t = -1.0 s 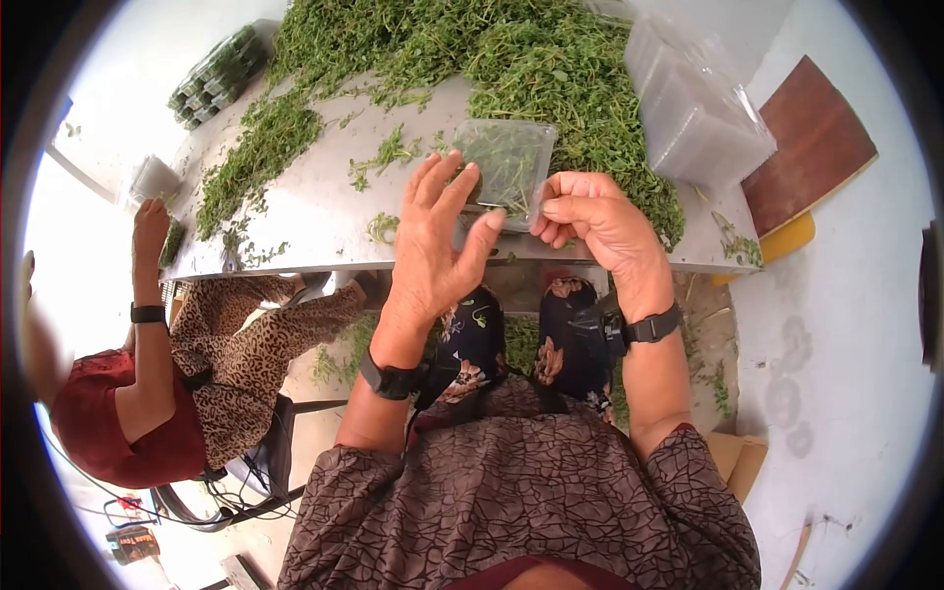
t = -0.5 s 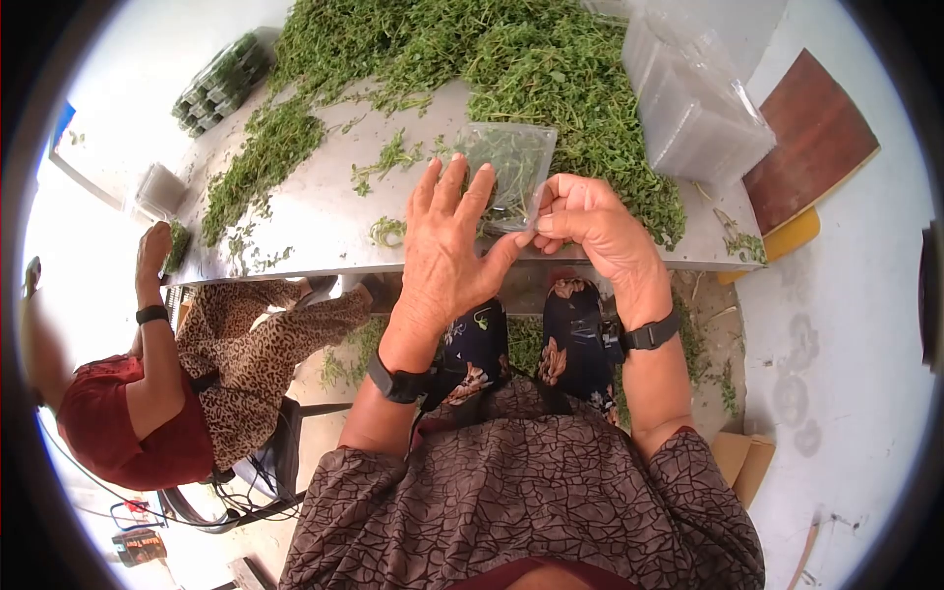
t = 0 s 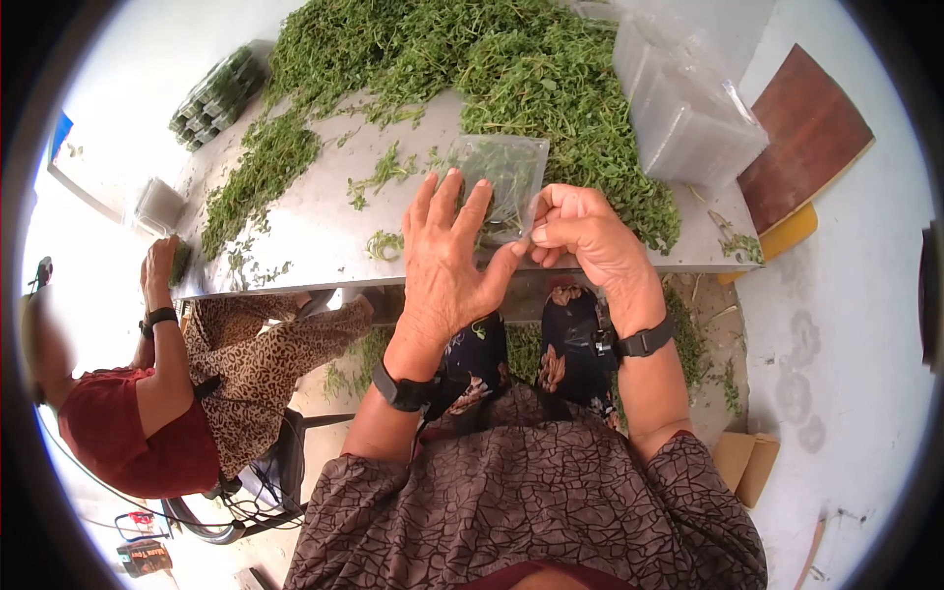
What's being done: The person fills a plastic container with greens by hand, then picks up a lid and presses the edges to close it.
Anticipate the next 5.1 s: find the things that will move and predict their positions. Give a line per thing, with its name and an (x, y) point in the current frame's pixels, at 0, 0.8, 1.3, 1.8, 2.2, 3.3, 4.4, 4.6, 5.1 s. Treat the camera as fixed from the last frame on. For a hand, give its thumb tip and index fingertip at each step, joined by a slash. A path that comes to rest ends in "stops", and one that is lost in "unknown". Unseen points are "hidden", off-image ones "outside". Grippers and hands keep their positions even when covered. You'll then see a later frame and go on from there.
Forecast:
left hand: (511, 248)/(481, 188) (515, 245)/(482, 192) (518, 250)/(489, 192) (504, 255)/(481, 192) (495, 264)/(477, 197) (498, 268)/(482, 200) (516, 247)/(484, 191) (513, 245)/(485, 193) (514, 254)/(472, 188)
right hand: (535, 229)/(531, 221) (542, 221)/(532, 222) (539, 213)/(536, 228) (545, 195)/(536, 204) (545, 199)/(536, 207) (539, 200)/(530, 211) (535, 201)/(532, 213) (535, 204)/(534, 214) (550, 192)/(531, 206)

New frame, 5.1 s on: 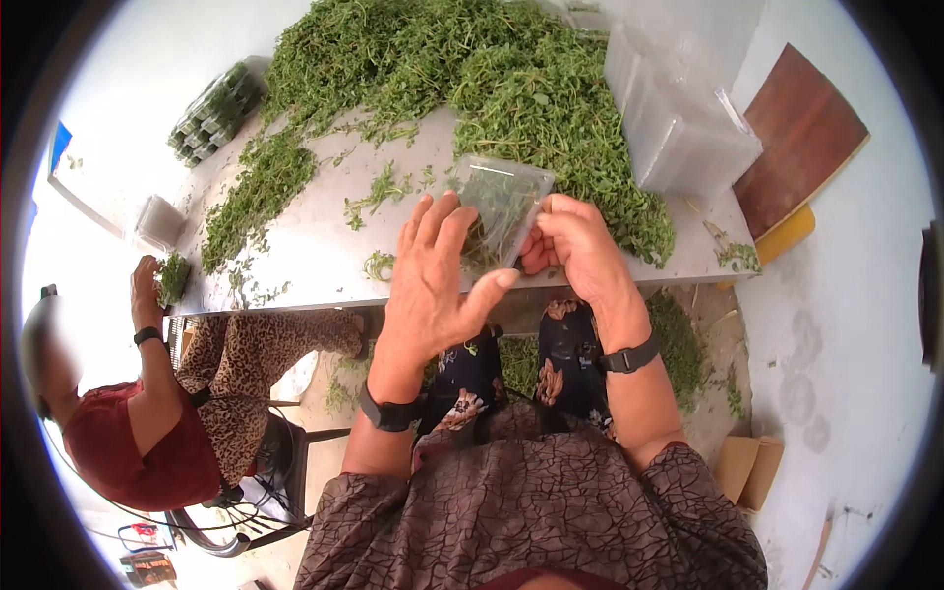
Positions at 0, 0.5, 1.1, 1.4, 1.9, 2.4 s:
clear plastic clamshell container of greens: (496, 215) (485, 232) (473, 254) (488, 268) (508, 282) (477, 276)
left hand: (507, 273)/(464, 209) (441, 276)/(425, 231) (407, 308)/(407, 258) (447, 358)/(415, 318) (449, 363)/(437, 344) (438, 344)/(423, 334)
right hand: (542, 210)/(524, 224) (545, 223)/(546, 235) (544, 252)/(526, 222) (540, 255)/(529, 214) (578, 226)/(543, 209) (531, 242)/(511, 217)

